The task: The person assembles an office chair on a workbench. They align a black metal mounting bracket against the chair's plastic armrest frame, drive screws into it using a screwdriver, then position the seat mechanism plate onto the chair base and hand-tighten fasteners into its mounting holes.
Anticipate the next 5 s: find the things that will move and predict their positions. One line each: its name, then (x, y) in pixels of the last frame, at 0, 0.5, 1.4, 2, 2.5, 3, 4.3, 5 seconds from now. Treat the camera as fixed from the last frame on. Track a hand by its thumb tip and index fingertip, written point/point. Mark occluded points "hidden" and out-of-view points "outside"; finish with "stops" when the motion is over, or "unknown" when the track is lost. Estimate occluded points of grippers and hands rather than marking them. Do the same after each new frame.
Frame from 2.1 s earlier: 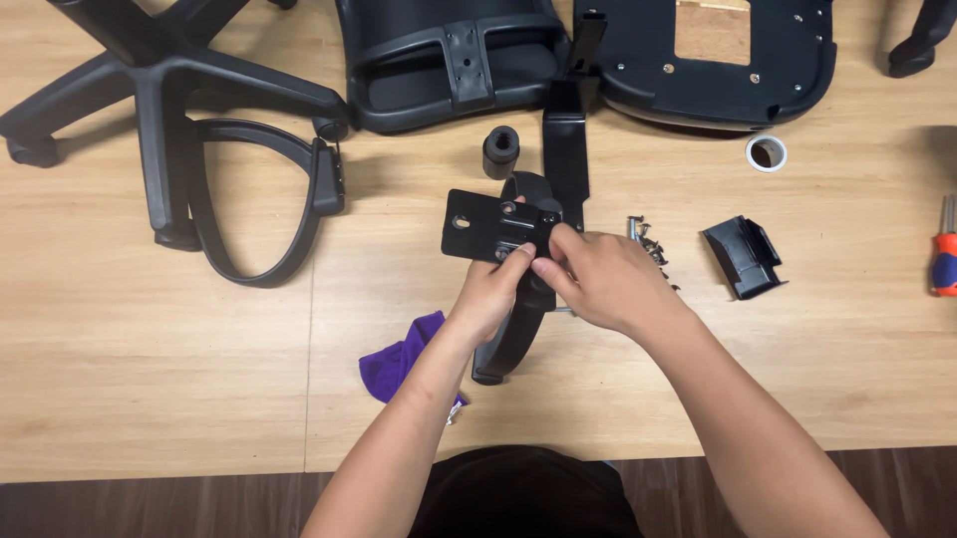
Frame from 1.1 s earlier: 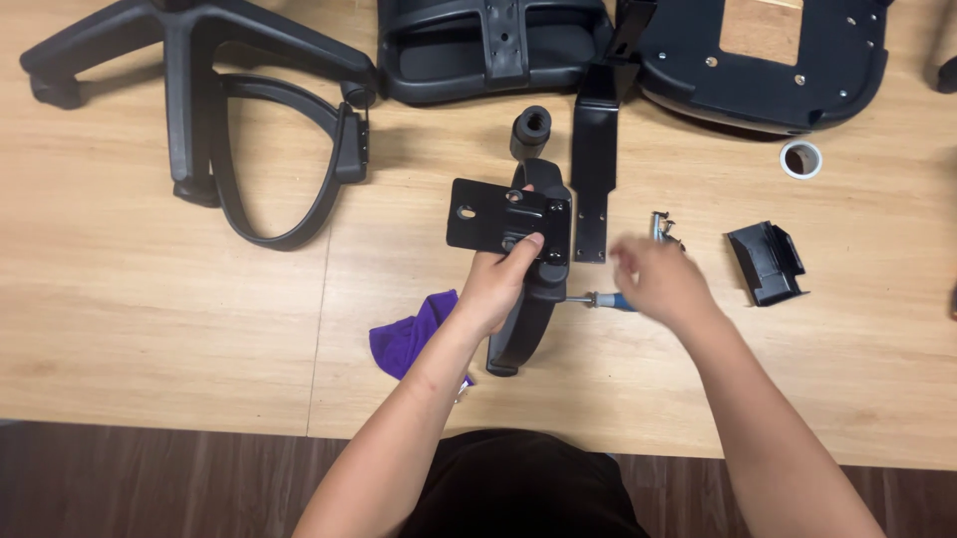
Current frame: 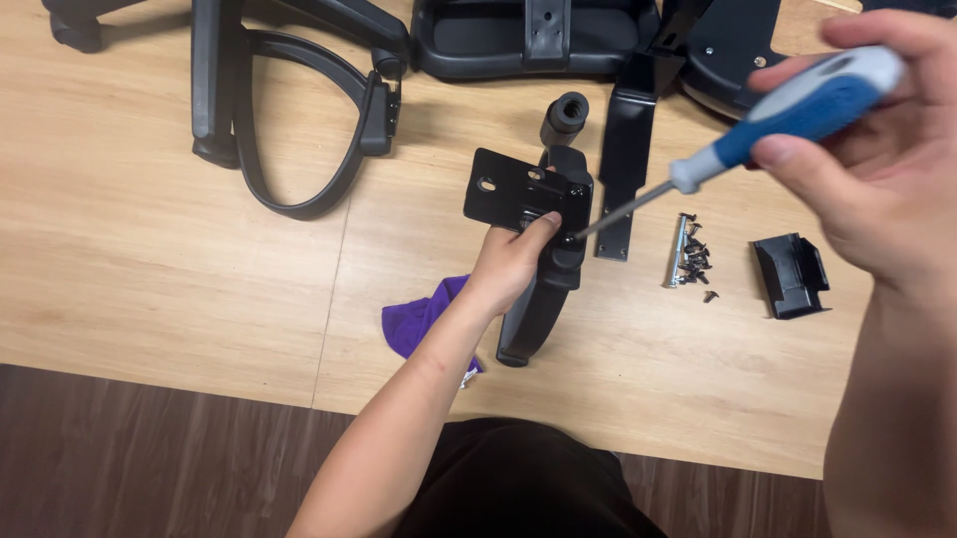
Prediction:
blue and grey screwdriver: (733, 149) (693, 162) (736, 213) (692, 218) (600, 185) (573, 166) (570, 244) (619, 223)
left hand: (556, 216)/(554, 179) (558, 219)/(556, 179) (559, 211)/(562, 183) (562, 210)/(566, 191) (559, 211)/(558, 181) (568, 218)/(569, 190) (570, 226)/(572, 209) (570, 229)/(574, 215)
right hand: (765, 135)/(841, 43) (708, 146)/(751, 48) (659, 125)/(728, 87) (654, 166)/(692, 86) (644, 150)/(682, 157) (648, 143)/(668, 20) (608, 221)/(597, 162) (641, 209)/(714, 156)

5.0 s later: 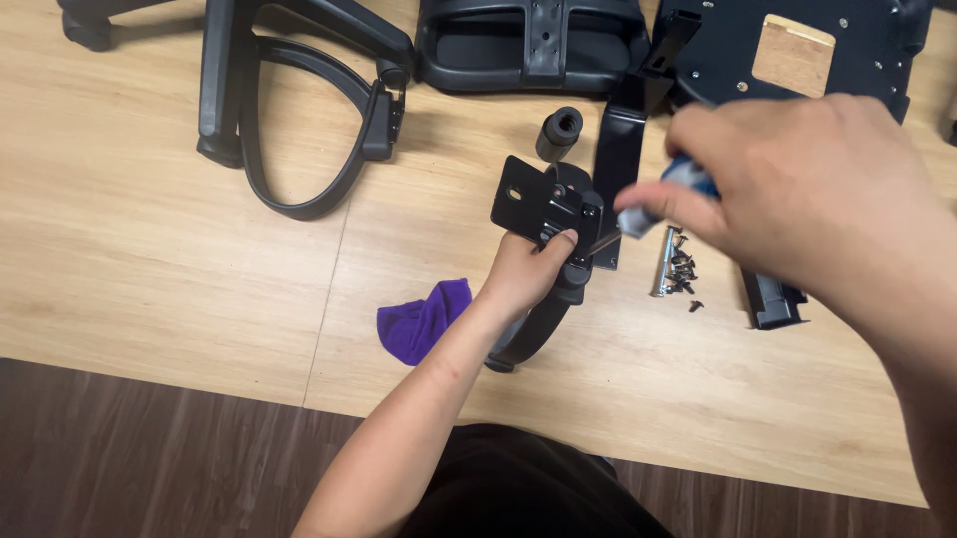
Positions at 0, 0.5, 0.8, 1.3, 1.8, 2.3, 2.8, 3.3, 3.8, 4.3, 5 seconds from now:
blue and grey screwdriver: (652, 209) (648, 206) (649, 201) (642, 226) (635, 222) (639, 226) (736, 169) (704, 178) (677, 175) (684, 169) (661, 174)
left hand: (573, 236)/(577, 223) (567, 229)/(570, 218) (572, 234)/(569, 207) (572, 240)/(569, 215) (568, 245)/(566, 217) (560, 238)/(558, 207) (564, 240)/(566, 229) (563, 239)/(561, 220) stops
right hand: (648, 214)/(716, 168) (640, 202)/(650, 142) (659, 221)/(689, 155) (654, 247)/(614, 207) (614, 217)/(633, 160) (649, 252)/(641, 200) (757, 172)/(776, 134) (719, 167)/(739, 130) (677, 182)/(715, 123) (688, 164)/(719, 114) (667, 180)/(664, 146)

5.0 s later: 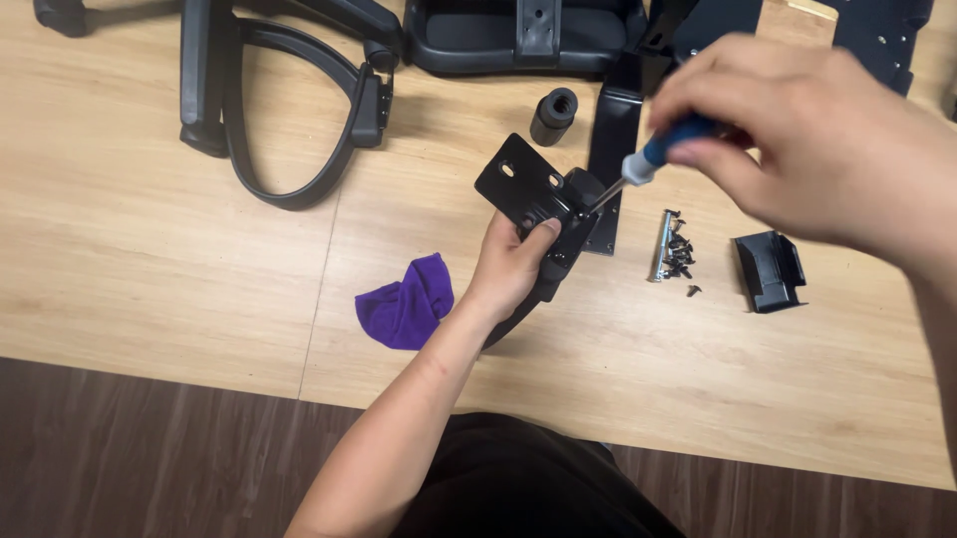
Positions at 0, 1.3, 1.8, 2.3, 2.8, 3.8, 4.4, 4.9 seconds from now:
black loop armrest with metal bracket: (549, 269) (547, 271) (549, 269) (553, 271) (348, 239) (181, 278) (182, 288) (182, 288)
black loop armrest with metal bracket: (299, 112) (299, 112) (299, 112) (299, 112) (299, 112) (299, 112) (299, 112) (327, 155)
blue and grey screwdriver: (656, 152) (666, 149) (666, 143) (665, 153) (697, 89) (507, 166) (495, 140) (550, 89)
left hand: (556, 222)/(552, 205) (552, 224)/(551, 206) (560, 223)/(554, 202) (558, 225)/(554, 205) (388, 230)/(384, 211) (275, 281)/(263, 262) (355, 170)/(311, 131) (395, 198)/(383, 185)
right hand: (663, 158)/(660, 122) (680, 139)/(713, 90) (649, 117)/(703, 58) (656, 154)/(690, 83) (787, 30)/outside (529, 143)/(534, 137) (515, 119)/(523, 110) (578, 73)/(589, 48)

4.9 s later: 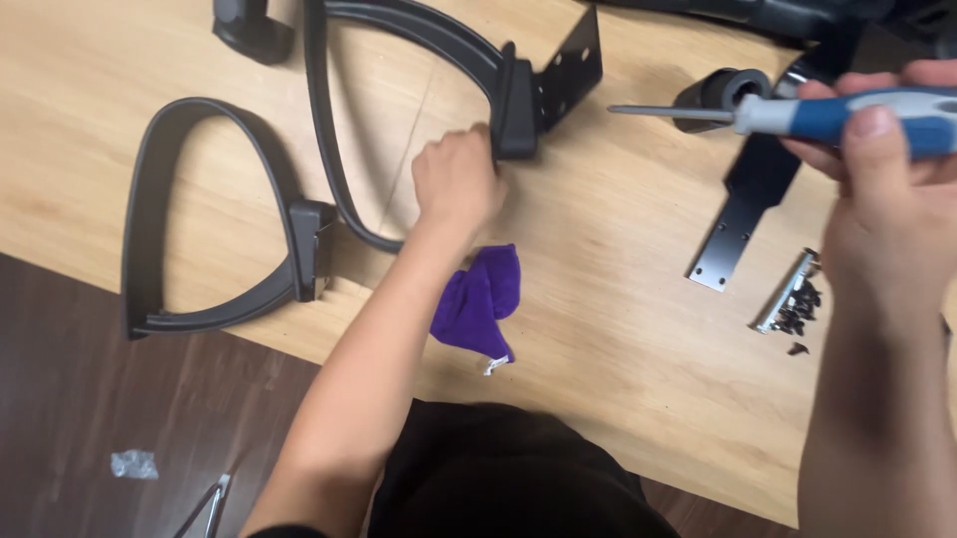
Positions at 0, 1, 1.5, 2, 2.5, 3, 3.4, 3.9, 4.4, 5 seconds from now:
black loop armrest with metal bracket: (419, 112) (535, 258) (545, 257) (553, 265) (549, 261) (531, 252) (494, 239) (427, 144) (425, 92) (433, 79)
blue and grey screwdriver: (800, 118) hidden hidden hidden hidden hidden outside (804, 406) (842, 295) (710, 272)
left hand: (489, 168)/(477, 146) (565, 279)/(567, 202) (577, 279)/(575, 208) (588, 296)/(601, 247) (583, 294)/(597, 236) (568, 290)/(575, 228) (507, 230)/(481, 148) (489, 182)/(479, 119) (460, 167)/(493, 110) (466, 156)/(495, 104)
right hand: (875, 117)/(912, 72) (905, 324)/outside (846, 339)/outside outside (955, 231)/outside (874, 254)/outside (935, 258)/outside (777, 238)/(820, 218) (763, 248)/(795, 232) (663, 283)/(691, 269)

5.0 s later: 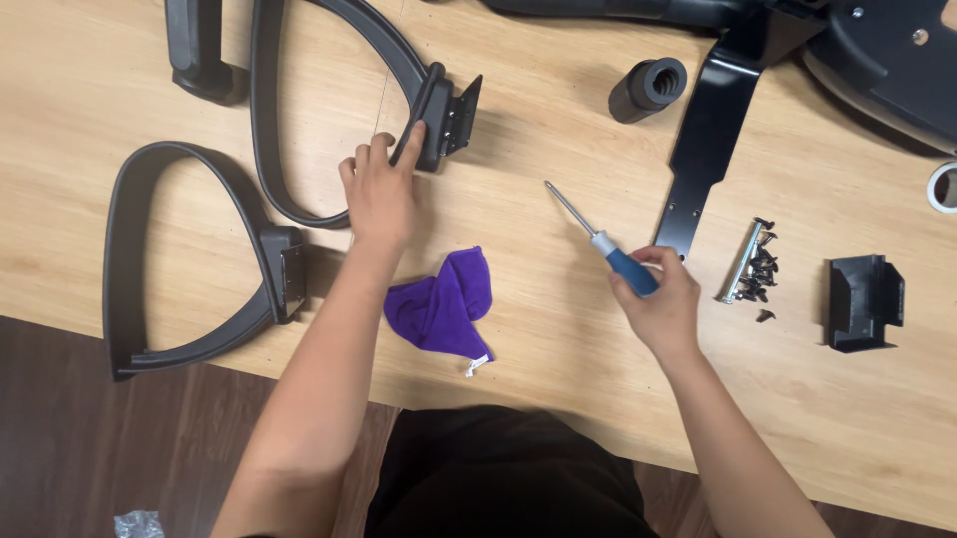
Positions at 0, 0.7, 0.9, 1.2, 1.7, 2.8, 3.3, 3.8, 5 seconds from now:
black loop armrest with metal bracket: (197, 260) (197, 260) (197, 260) (197, 260) (197, 260) (251, 257) (134, 184) (88, 146) (89, 143)
black loop armrest with metal bracket: (344, 108) (370, 153) (370, 153) (370, 153) (370, 153) (393, 128) (369, 178) (289, 299) (191, 406)
blue and grey screwdriver: (615, 257) (664, 383) (705, 436) (743, 489) (772, 519) (652, 512) stops
purple cloth pouch: (441, 305) (485, 308) (524, 327) (585, 359) (611, 393) stops
left hand: (404, 177)/(423, 123) (494, 357)/(465, 290) (521, 357)/(504, 310) (581, 384)/(557, 324) (502, 360)/(484, 323) (369, 266)/(357, 223) (248, 223)/(240, 180) (183, 172)/(175, 138) (157, 166)/(132, 131)
right hand: (612, 275)/(637, 258) (626, 337)/(648, 314) (651, 361)/(677, 345) (672, 393)/(696, 379) (673, 392)/(698, 375) (542, 119)/(599, 78) (531, 188)/(543, 172) (440, 333)/(442, 292) (366, 399)/(355, 346)

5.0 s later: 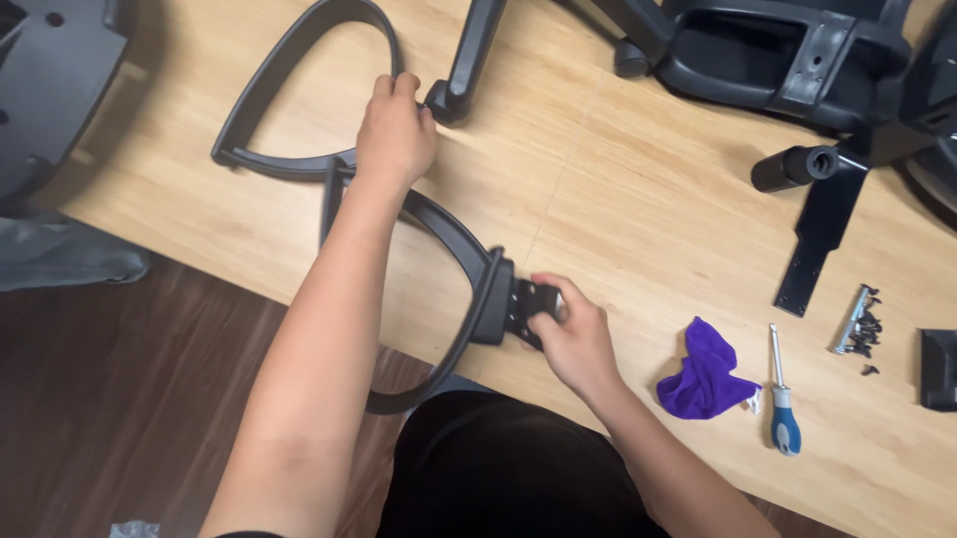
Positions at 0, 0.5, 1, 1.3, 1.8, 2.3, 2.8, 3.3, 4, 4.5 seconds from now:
black loop armrest with metal bracket: (317, 96) (322, 106) (322, 106) (322, 106) (322, 106) (322, 106) (290, 54) (276, 81) (258, 133) (258, 133)
black loop armrest with metal bracket: (416, 287) (287, 120) (302, 98) (306, 94) (290, 75) (297, 36) (279, 31) (254, 61) (232, 131) (232, 131)
black five-leg chair base with seat plate: (493, 15) (493, 15) (493, 15) (493, 15) outside outside outside (540, 24) (561, 184) (563, 222)
left hand: (422, 113)/(414, 85) (329, 176)/(328, 141) (378, 196)/(354, 161) (373, 185)/(354, 159) (343, 166)/(324, 142) (486, 35)/outside (402, 71)/outside (332, 148)/(291, 92) (410, 198)/(372, 125) (460, 225)/(459, 192)
right hand: (536, 319)/(530, 279) (403, 141)/(407, 114) (419, 109)/(427, 86) (428, 111)/(439, 91) (593, 1)/outside (601, 17)/outside (599, 70)/(620, 30) (602, 131)/(624, 90) (615, 297)/(641, 257) (606, 334)/(638, 300)

